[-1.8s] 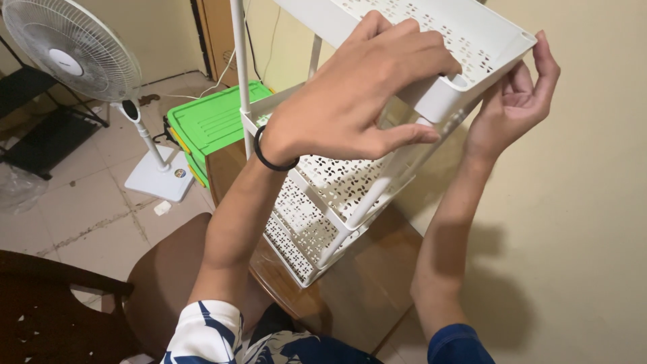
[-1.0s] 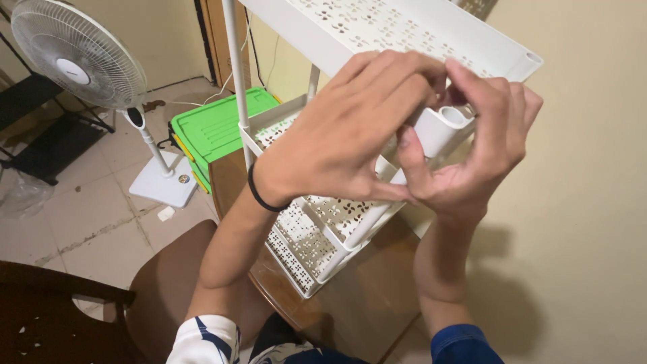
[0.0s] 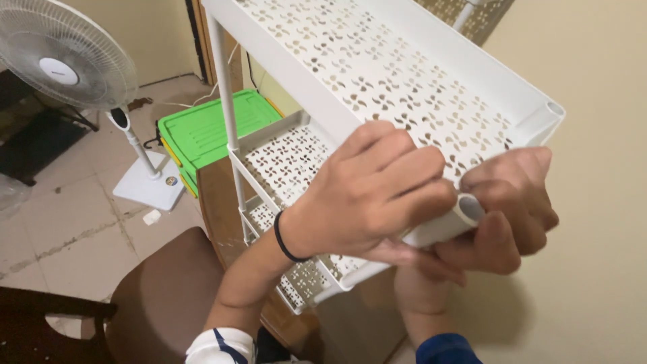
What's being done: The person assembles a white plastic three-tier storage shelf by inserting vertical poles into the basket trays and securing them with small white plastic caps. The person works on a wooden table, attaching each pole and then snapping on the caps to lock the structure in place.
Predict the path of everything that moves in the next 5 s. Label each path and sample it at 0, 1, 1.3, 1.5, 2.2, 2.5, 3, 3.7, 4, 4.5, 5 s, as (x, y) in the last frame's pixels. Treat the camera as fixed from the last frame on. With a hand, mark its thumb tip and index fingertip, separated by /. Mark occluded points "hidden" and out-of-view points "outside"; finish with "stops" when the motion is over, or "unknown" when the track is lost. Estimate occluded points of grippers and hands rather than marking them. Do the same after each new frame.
white plastic tiered storage shelf: (318, 152) (293, 146) (332, 56) (323, 64) (320, 212) (311, 211) (320, 185) (317, 180) (318, 169) (318, 165) (327, 170)
left hand: (445, 260)/(435, 190) (410, 147)/(386, 157) (408, 145)/(384, 155) (408, 162)/(382, 166) (396, 151)/(387, 123) (226, 24)/outside (234, 76)/(244, 71) (240, 117)/(242, 108) (235, 128)/(234, 116) (248, 165)/(239, 146) (309, 238)/(308, 232)
right hand: (463, 200)/(471, 218) (403, 195)/(432, 179) (406, 170)/(422, 183) (403, 171)/(405, 196) (402, 190)/(436, 166) (391, 197)/(472, 185) (338, 251)/(377, 226) (357, 244)/(380, 219) (385, 219)/(408, 197) (411, 191)/(430, 172) (417, 205)/(428, 188)

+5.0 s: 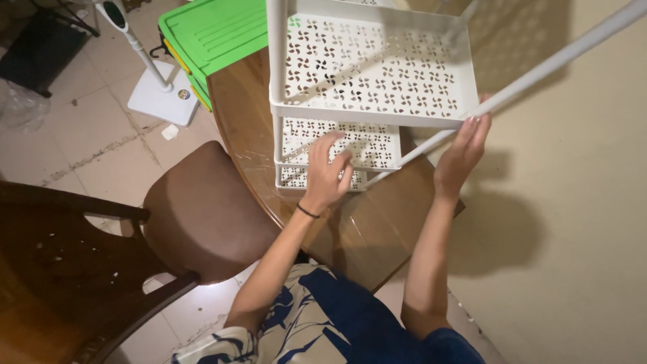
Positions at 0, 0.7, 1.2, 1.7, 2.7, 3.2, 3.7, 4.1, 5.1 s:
small white plastic hook clip: hidden hidden hidden (363, 126) (333, 178) (319, 162) (306, 158) (305, 157) (306, 162)
left hand: (343, 158)/(343, 151) (323, 144)/(315, 130) (325, 146)/(321, 133) (328, 148)/(329, 137) (331, 186)/(333, 170) (318, 169)/(315, 155) (306, 167)/(301, 152) (307, 168)/(301, 153) (307, 170)/(303, 159)
right hand: (475, 120)/(487, 100) (362, 133)/(364, 125) (359, 125)/(355, 113) (362, 129)/(359, 121) (339, 181)/(336, 169) (323, 161)/(319, 153) (312, 156)/(305, 150) (312, 158)/(305, 151) (312, 164)/(308, 157)

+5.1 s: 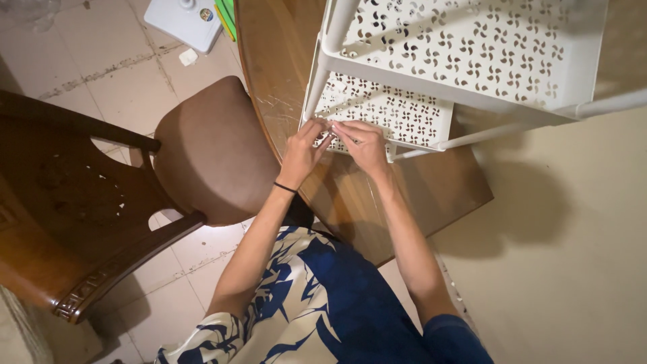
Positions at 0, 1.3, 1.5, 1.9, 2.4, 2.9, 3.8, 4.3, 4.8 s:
small white plastic hook clip: hidden hidden hidden hidden (355, 101) (399, 144) (381, 161) (384, 154) (389, 145)
left hand: (330, 138)/(328, 124) (329, 135)/(327, 124) (329, 135)/(325, 124) (331, 134)/(328, 124) (329, 135)/(324, 123) (339, 145)/(336, 117) (377, 167)/(383, 151) (381, 160)/(384, 146) (383, 152)/(388, 137)
right hand: (336, 131)/(334, 122) (333, 126)/(334, 122) (335, 121)/(333, 118) (336, 93)/(350, 80) (351, 103)/(358, 98) (395, 147)/(399, 135) (386, 164)/(384, 153) (390, 159)/(387, 146) (396, 147)/(395, 134)

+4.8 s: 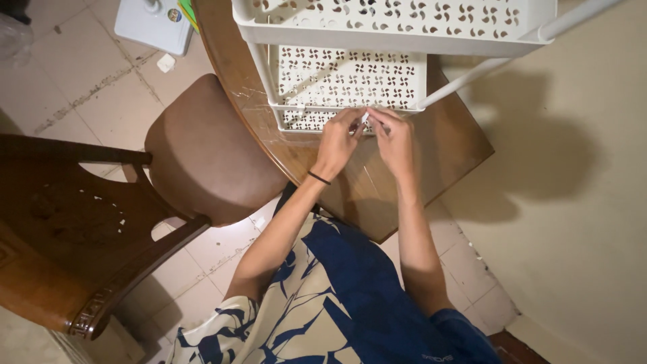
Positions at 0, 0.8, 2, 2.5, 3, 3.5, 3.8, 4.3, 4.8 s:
left hand: (362, 127)/(363, 110) (364, 122)/(361, 111) (353, 121)/(356, 101) (302, 115)/(315, 102) (330, 116)/(336, 109) (327, 117)/(335, 109) stops
right hand: (372, 119)/(369, 106) (379, 114)/(369, 102) (366, 117)/(370, 109) (364, 117)/(366, 104) (364, 117)/(365, 105) (365, 119)/(366, 112) (367, 120)/(368, 112) (372, 121)/(375, 108) (372, 122)/(376, 117)

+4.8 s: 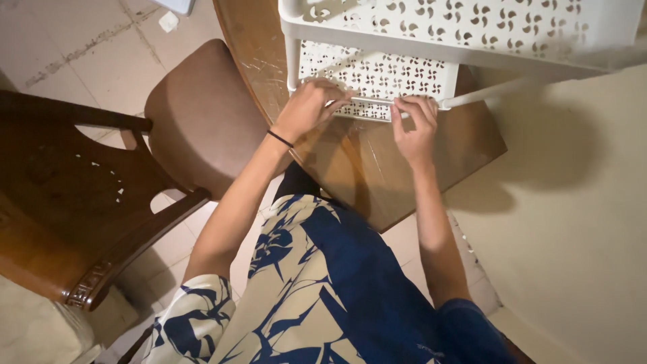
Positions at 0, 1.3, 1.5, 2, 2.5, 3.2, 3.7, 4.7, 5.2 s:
small white plastic hook clip: hidden hidden hidden (401, 68) (370, 122) (346, 151) (332, 147) (374, 104) (384, 18)
left hand: (347, 101)/(348, 94) (349, 106)/(344, 100) (352, 106)/(347, 99) (357, 107)/(354, 92) (367, 150)/(371, 123) (340, 165)/(347, 150) (310, 152)/(319, 134) (341, 123)/(357, 107) (349, 41)/(364, 7)
right hand: (392, 109)/(397, 104) (405, 28)/(413, 14) (404, 36)/(411, 26) (393, 84)/(403, 64) (372, 136)/(381, 121) (346, 160)/(348, 151) (332, 158)/(333, 143) (373, 119)/(375, 103) (387, 28)/(382, 3)

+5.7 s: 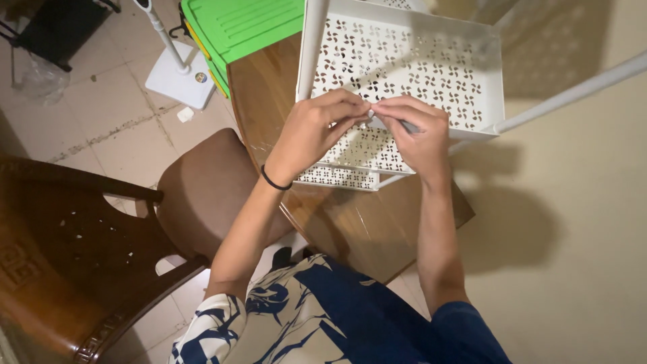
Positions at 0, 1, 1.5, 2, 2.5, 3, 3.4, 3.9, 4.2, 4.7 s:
small white plastic hook clip: (370, 113) (370, 126) (370, 130) (366, 123) (365, 123) stops
left hand: (359, 120)/(364, 107) (362, 131)/(362, 121) (359, 137)/(361, 128) (366, 133)/(358, 123) (364, 130)/(358, 122) (398, 174)/(403, 168) (379, 136)/(377, 133) (399, 122)/(397, 115) (388, 129)/(386, 125) (389, 159)/(397, 145)
right hand: (382, 112)/(376, 104) (389, 128)/(375, 119) (394, 130)/(376, 125) (397, 127)/(378, 120) (424, 154)/(416, 146) (379, 159)/(383, 150) (388, 159)/(388, 150) (387, 160)/(387, 155) (387, 157)/(387, 153) (396, 156)/(395, 147)

